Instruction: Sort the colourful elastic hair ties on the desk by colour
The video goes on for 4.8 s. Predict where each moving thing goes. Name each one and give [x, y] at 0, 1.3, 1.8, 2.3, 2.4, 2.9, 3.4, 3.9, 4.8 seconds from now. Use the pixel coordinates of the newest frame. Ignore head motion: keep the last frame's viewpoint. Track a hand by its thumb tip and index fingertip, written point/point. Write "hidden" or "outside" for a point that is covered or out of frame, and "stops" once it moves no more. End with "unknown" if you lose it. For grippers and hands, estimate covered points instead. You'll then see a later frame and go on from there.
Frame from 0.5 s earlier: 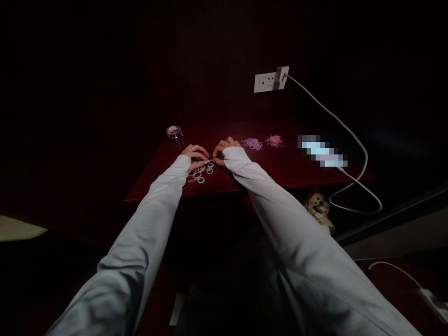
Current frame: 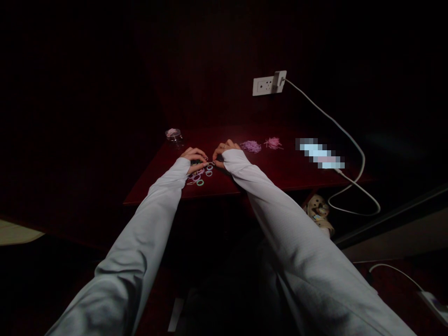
thin yellow hair tie: [211, 162] [222, 161] [223, 163] hidden hidden hidden hidden hidden hidden
thin yellow hair tie: hidden hidden hidden [211, 164] [210, 163] [227, 157] [225, 162] hidden hidden
left hand: [208, 163]/[205, 165] [207, 162]/[203, 164] [208, 162]/[202, 165] [207, 163]/[205, 165] [207, 163]/[205, 164] [206, 163]/[204, 166] [207, 166]/[206, 167] [210, 174]/[207, 167] [202, 167]/[208, 165]
right hand: [213, 161]/[212, 160] [220, 158]/[221, 159] [222, 157]/[221, 156] [211, 163]/[210, 163] [210, 162]/[211, 163] [224, 154]/[226, 155] [225, 159]/[226, 156] [213, 168]/[210, 169] [215, 165]/[213, 164]

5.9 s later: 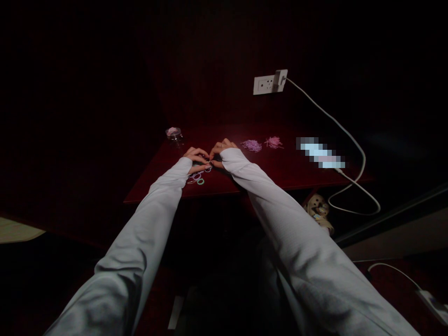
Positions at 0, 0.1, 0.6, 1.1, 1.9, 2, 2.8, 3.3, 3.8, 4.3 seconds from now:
thin yellow hair tie: [210, 161] [211, 161] [225, 156] [225, 161] hidden hidden hidden hidden hidden hidden
thin blue hair tie: hidden hidden hidden hidden [211, 160] [213, 157] [220, 152] hidden hidden hidden
left hand: [211, 166]/[208, 167] [210, 165]/[209, 167] [209, 165]/[208, 166] [208, 165]/[207, 166] [209, 164]/[207, 166] [209, 163]/[207, 164] [202, 155]/[201, 159] stops
right hand: [209, 161]/[209, 160] [211, 161]/[210, 160] [226, 154]/[225, 153] [226, 156]/[225, 154] [208, 157]/[210, 159] [211, 154]/[214, 156] [219, 156]/[218, 155] [203, 175]/[201, 176] stops

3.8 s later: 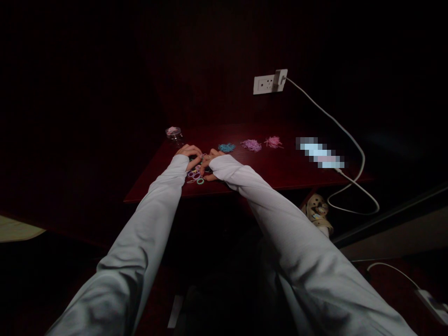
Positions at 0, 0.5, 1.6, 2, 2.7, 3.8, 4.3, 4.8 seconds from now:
thin blue hair tie: [202, 174] [201, 173] [207, 161] [213, 155] hidden hidden hidden hidden
left hand: [201, 157]/[199, 160] [201, 156]/[199, 160] [205, 158]/[203, 165] [203, 154]/[202, 160] [194, 147]/[195, 154] [192, 146]/[190, 153] stops
right hand: [204, 177]/[201, 177] [204, 175]/[203, 175] [208, 163]/[208, 162] [214, 154]/[214, 155] [212, 161]/[211, 159] [195, 172]/[195, 172] [192, 179]/[192, 178] [193, 179]/[194, 178]

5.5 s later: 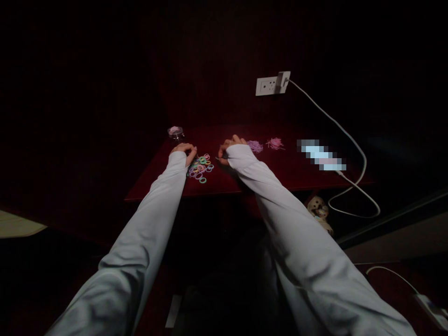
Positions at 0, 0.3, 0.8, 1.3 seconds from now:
right hand: [219, 159]/[219, 159] [226, 161]/[226, 159] [205, 169]/[205, 164] [203, 164]/[203, 164]

